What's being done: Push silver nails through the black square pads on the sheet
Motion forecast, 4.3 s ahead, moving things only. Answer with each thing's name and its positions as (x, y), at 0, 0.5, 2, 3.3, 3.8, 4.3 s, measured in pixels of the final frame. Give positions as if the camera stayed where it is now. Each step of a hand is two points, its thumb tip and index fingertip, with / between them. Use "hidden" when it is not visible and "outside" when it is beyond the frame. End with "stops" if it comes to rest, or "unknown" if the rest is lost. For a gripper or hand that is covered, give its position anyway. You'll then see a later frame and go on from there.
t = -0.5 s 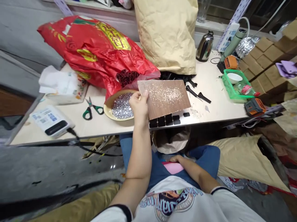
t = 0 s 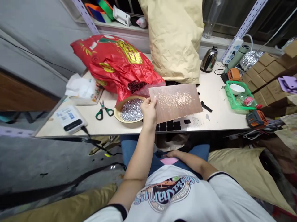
brown glittery board: (176, 102) (151, 101) (120, 107) (181, 123) (181, 119) (184, 119)
white sheet with black pads: (171, 126) (171, 126) (152, 135) (231, 176) hidden hidden
loose black square pad: (187, 121) (187, 121) (173, 131) (271, 177) hidden hidden
left hand: (158, 94)/(157, 98) (119, 103)/(127, 104) (75, 116)/(89, 111) (166, 115)/(165, 115) (167, 114)/(167, 114) (165, 111)/(165, 108)

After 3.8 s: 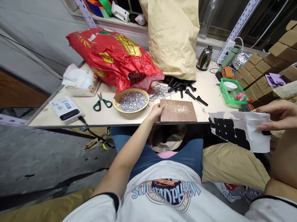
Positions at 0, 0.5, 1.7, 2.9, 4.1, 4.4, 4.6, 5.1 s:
white sheet with black pads: hidden hidden (192, 92) (180, 112) stops
loose black square pad: hidden hidden (218, 86) hidden (195, 105) (198, 103) (200, 104) (201, 107)
left hand: (165, 106)/(165, 106) (163, 103)/(163, 101) (169, 98)/(170, 95) (165, 111)/(160, 105) stops

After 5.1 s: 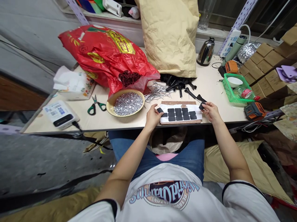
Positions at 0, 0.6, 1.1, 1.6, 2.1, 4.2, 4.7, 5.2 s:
brown glittery board: (181, 112) (181, 112) (181, 112) (181, 112) (181, 112) (176, 111) (173, 110) (175, 108)
white sheet with black pads: (180, 113) (180, 113) (180, 113) (179, 113) (179, 113) (176, 105) (173, 109) (176, 108)
loose black square pad: (202, 107) (193, 104) (194, 101) (199, 110) (197, 117) (199, 102) (194, 112) hidden
right hand: (200, 104)/(205, 104) (191, 103)/(195, 102) (193, 100)/(197, 99) (198, 108)/(201, 107) (196, 116)/(199, 115) (192, 103)/(195, 101) (184, 121)/(186, 123) (191, 106)/(195, 105)

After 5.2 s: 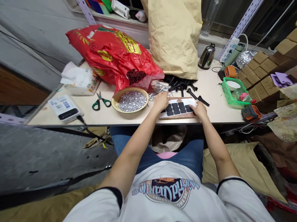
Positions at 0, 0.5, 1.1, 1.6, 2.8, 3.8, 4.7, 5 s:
left hand: (168, 99)/(168, 94) (154, 101)/(150, 98) (157, 113)/(151, 103) (157, 112)/(150, 103) (158, 112)/(154, 105) (166, 110)/(162, 114) (172, 122)/(174, 114) (170, 123)/(170, 115)
right hand: (193, 107)/(196, 106) (192, 109)/(197, 106) (194, 111)/(198, 107) (193, 108)/(193, 103) (164, 98)/(171, 102) (164, 95)/(171, 101) (190, 105)/(192, 103) (189, 118)/(190, 112)

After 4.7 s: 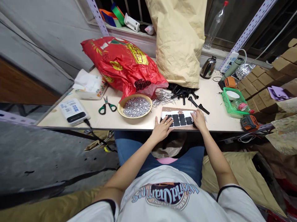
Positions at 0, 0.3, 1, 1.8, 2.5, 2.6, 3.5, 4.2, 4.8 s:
black plastic stick part: (193, 102) (193, 102) (193, 102) (193, 100) hidden hidden (174, 113) hidden hidden
left hand: (173, 128)/(175, 121) (171, 129)/(171, 121) (138, 111)/(135, 110) (140, 109)/(138, 108) (164, 104)/(161, 103) (170, 107)/(166, 104) (174, 113)/(172, 106) (168, 118)/(169, 113) (166, 119)/(167, 113)
right hand: (191, 112)/(192, 110) (189, 124)/(190, 118) (186, 122)/(183, 121) (197, 109)/(196, 111) (182, 104)/(178, 104) (177, 108)/(175, 109) (175, 116)/(176, 119) (184, 125)/(180, 123) (179, 127)/(175, 126)

